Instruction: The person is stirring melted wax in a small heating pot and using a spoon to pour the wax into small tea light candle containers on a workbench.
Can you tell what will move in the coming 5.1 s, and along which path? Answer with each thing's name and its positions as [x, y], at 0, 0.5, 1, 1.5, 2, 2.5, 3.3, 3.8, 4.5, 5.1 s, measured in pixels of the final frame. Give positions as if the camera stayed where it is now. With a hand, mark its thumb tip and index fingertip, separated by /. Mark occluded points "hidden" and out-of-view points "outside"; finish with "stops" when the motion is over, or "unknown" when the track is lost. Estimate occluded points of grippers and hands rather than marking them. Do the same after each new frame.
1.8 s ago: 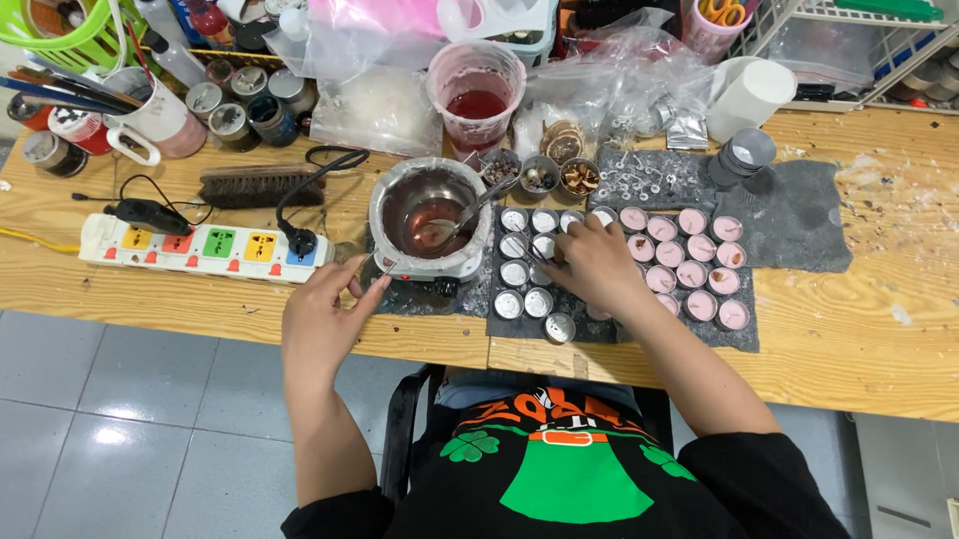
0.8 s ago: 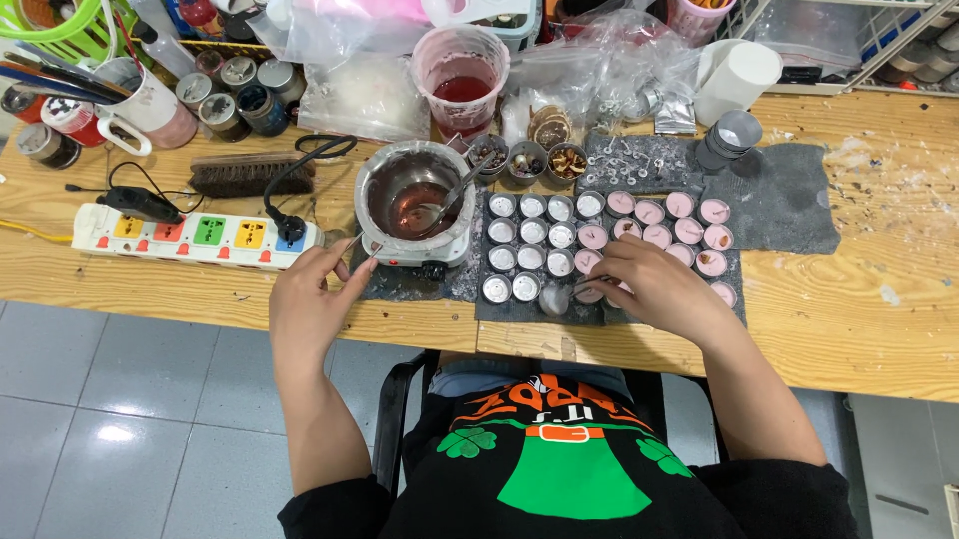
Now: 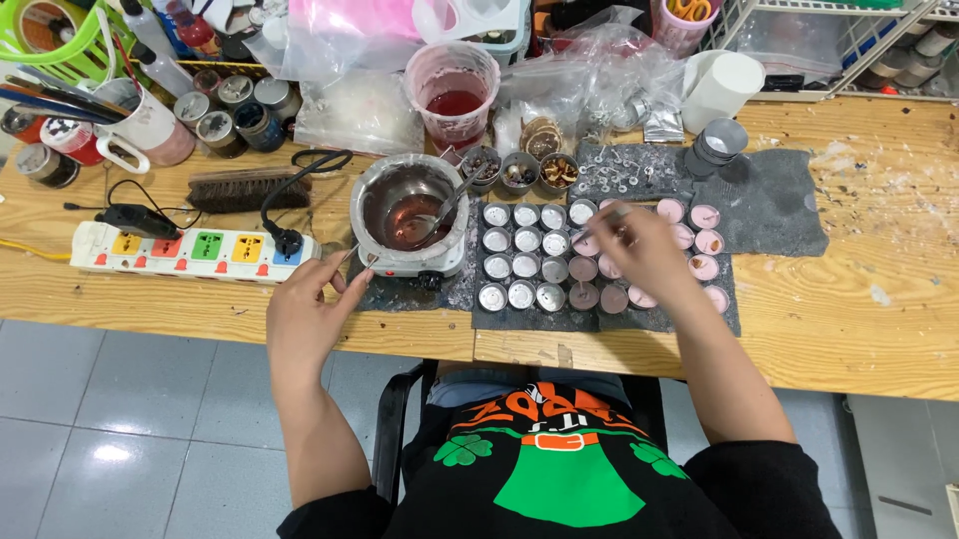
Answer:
metal spoon: [448, 205] [448, 205] [448, 205] [448, 205] [448, 205] [448, 205] [432, 188] [435, 191] [450, 199] [430, 201]
metal tweezers: [596, 228] [644, 204] [657, 184] [420, 206] [557, 219] [526, 248] [483, 266] stops
pink candle's tea light tin: [611, 208] [611, 208] [584, 211] [402, 222] [386, 225] [386, 225] [386, 225] [391, 208] [398, 229] [385, 215]
pink wax candle disc: [611, 208] [611, 208] [584, 210] [402, 222] [386, 225] [386, 225] [386, 225] [390, 206] [398, 229] [385, 215]
right hand: [594, 230]/[591, 226] [639, 199]/[642, 191] [659, 176]/[662, 165] [425, 214]/[421, 199] [560, 235]/[551, 208] [529, 260]/[545, 257] [458, 177]/[449, 175] [455, 200]/[453, 190] [490, 160]/[477, 171] [455, 208]/[448, 202]

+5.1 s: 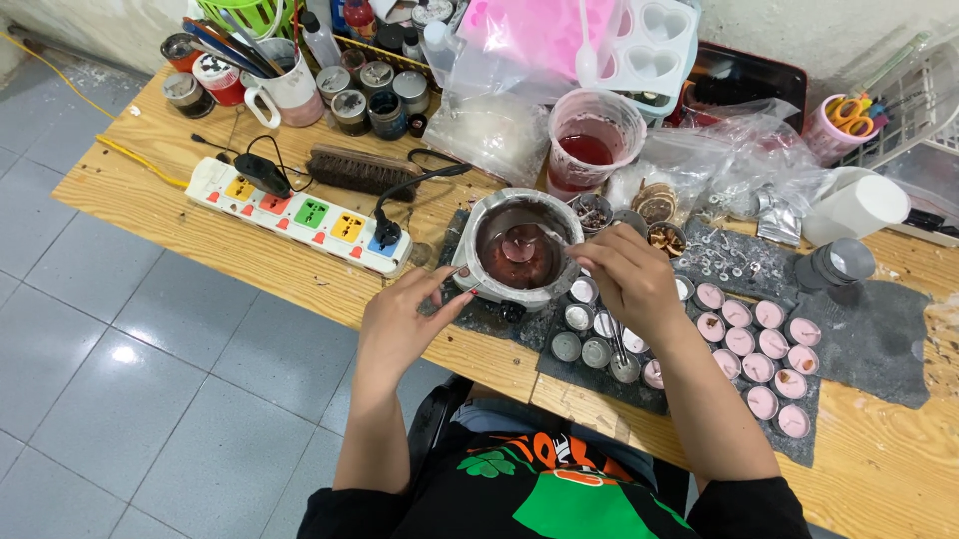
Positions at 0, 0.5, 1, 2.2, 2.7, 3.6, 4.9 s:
metal spoon: [551, 240] [551, 248] [555, 240] [558, 261] [558, 245] stops
pink candle's tea light tin: [518, 246] [524, 258] [526, 257] [526, 265] [511, 263] [511, 253] [525, 248]
pink wax candle disc: [518, 246] [524, 258] [526, 257] [526, 265] [511, 263] [511, 253] [525, 248]
right hand: [578, 254]/[575, 247] [579, 263]/[579, 256] [577, 259]/[578, 255] [589, 277]/[591, 271] [587, 270]/[583, 258] [574, 280]/[574, 269] [571, 278]/[567, 262]

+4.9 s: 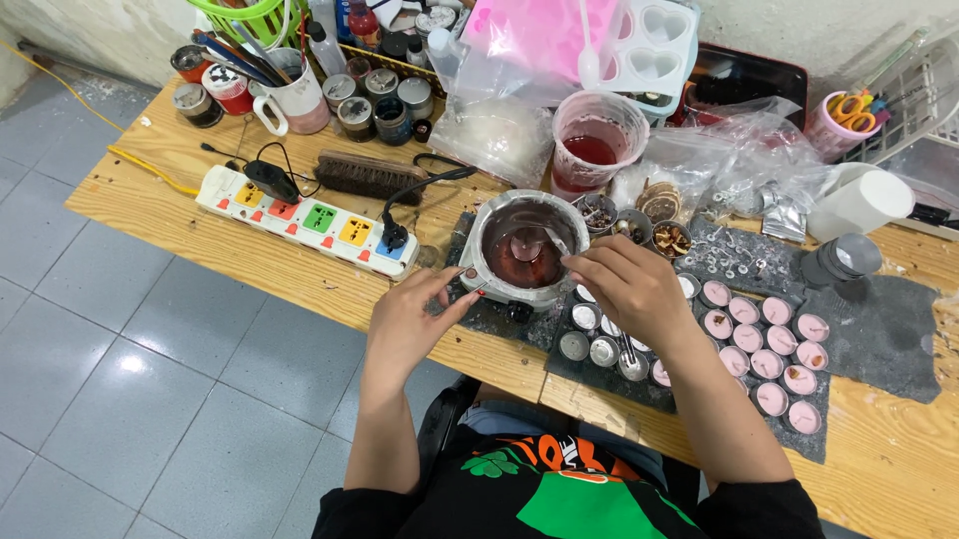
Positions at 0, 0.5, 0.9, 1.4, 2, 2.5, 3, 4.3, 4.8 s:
left hand: [474, 301]/[462, 270] [473, 299]/[461, 267] [464, 286]/[456, 256] [464, 277]/[458, 245] stops
right hand: [572, 275]/[568, 260] [570, 277]/[568, 262] [576, 271]/[574, 260] [571, 265]/[568, 252] [588, 256]/[585, 247] [581, 247]/[581, 243] [540, 259]/[546, 251] [621, 287]/[610, 274] [633, 284]/[615, 276]

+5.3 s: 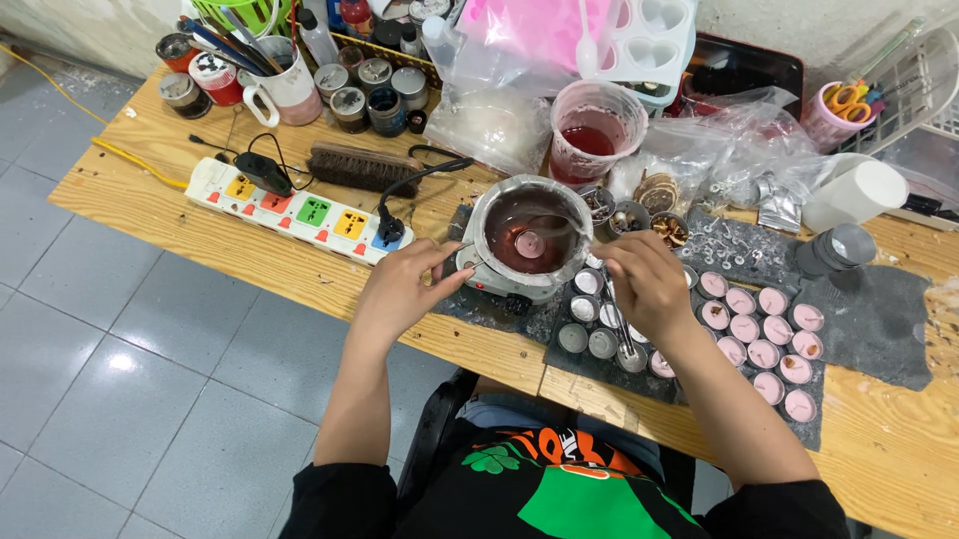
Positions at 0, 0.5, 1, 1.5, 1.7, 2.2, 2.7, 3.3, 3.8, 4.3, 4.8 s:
metal spoon: [572, 234] [550, 241] [575, 246] [601, 237] [592, 249] [579, 237] [556, 231] [586, 245] [577, 250] stops
metal tweezers: [622, 328] [622, 328] [622, 328] [622, 328] [622, 328] [622, 328] [622, 328] [622, 328] [631, 312] [569, 223] [538, 237]
pink candle's tea light tin: [529, 244] [529, 239] [523, 248] [534, 244] [549, 242] [522, 240] [508, 236] [531, 223] [531, 223] [524, 219] [526, 227]
pink wax candle disc: [529, 244] [528, 239] [522, 248] [534, 244] [548, 242] [533, 239] [531, 240] [505, 246] stops
right hand: [607, 250]/[602, 246] [551, 268]/[555, 253] [592, 270]/[587, 260] [643, 264]/[629, 258] [612, 269]/[609, 259] [604, 261]/[603, 251] [569, 252]/[567, 240] [656, 229]/[629, 235] [621, 310]/[642, 312] [580, 223]/[602, 221] [567, 234]/[579, 234]

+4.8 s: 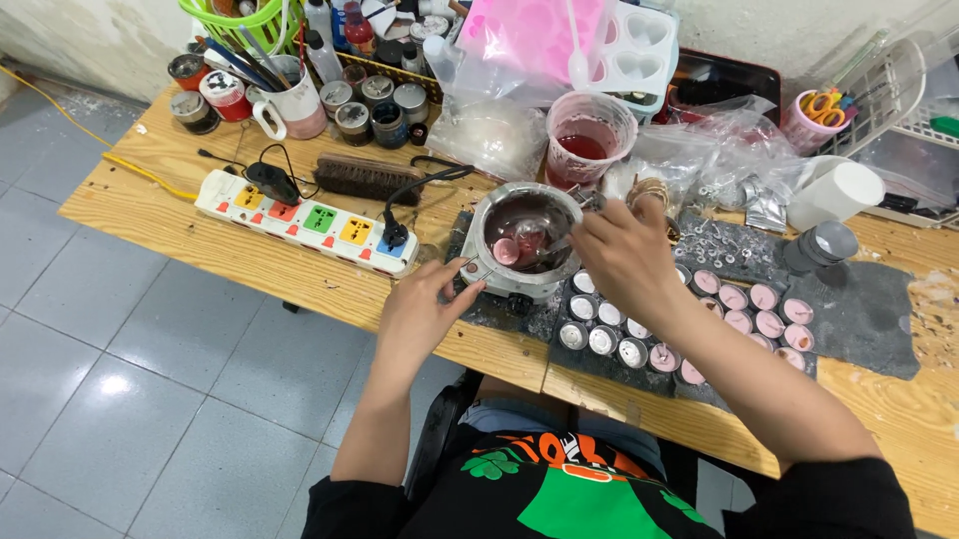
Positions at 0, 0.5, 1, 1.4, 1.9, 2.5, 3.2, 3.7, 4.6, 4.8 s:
metal spoon: [557, 244] [557, 244] [557, 244] [557, 244] [557, 244] [557, 244] [557, 244] [557, 244] [584, 227] [588, 205]
metal tweezers: [562, 226] [629, 274] [644, 276] [652, 277] [679, 275] [785, 307] [771, 309] [667, 278] [647, 273] [647, 273]
pink candle's tea light tin: [529, 234] [564, 256] [570, 252] [569, 253] [589, 249] [690, 303] [685, 305] hidden hidden hidden
right hand: [570, 239]/[581, 239] [626, 281]/[634, 275] [630, 280]/[640, 276] [631, 281]/[641, 277] [657, 282]/[661, 277] [759, 322]/[750, 313] [707, 309]/[709, 302] [627, 301]/[644, 283] [598, 211]/[585, 224] [621, 199]/[602, 211]

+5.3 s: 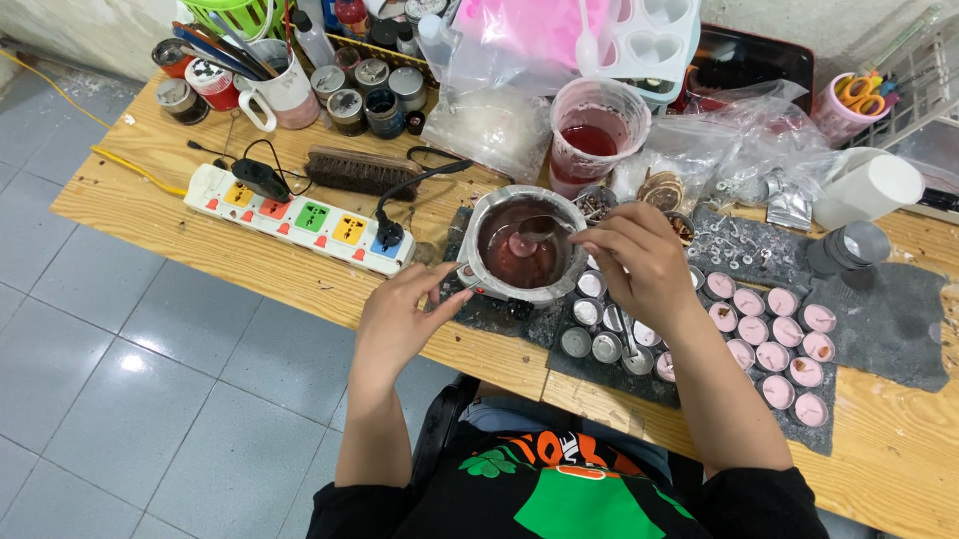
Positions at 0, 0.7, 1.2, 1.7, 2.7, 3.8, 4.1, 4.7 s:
metal spoon: [556, 235] [553, 242] [541, 256] [555, 251] [534, 269] [546, 254] [547, 262] [561, 232]
pink wax candle disc: [521, 244] [525, 245] [524, 261] [515, 273] [520, 265] [527, 251] [537, 263] [537, 266]
right hand: [583, 243]/[581, 235] [573, 267]/[569, 254] [566, 279]/[554, 263] [577, 264]/[574, 254] [552, 291]/[549, 277] [556, 281]/[552, 267] [563, 286]/[556, 272] [585, 256]/[583, 246]

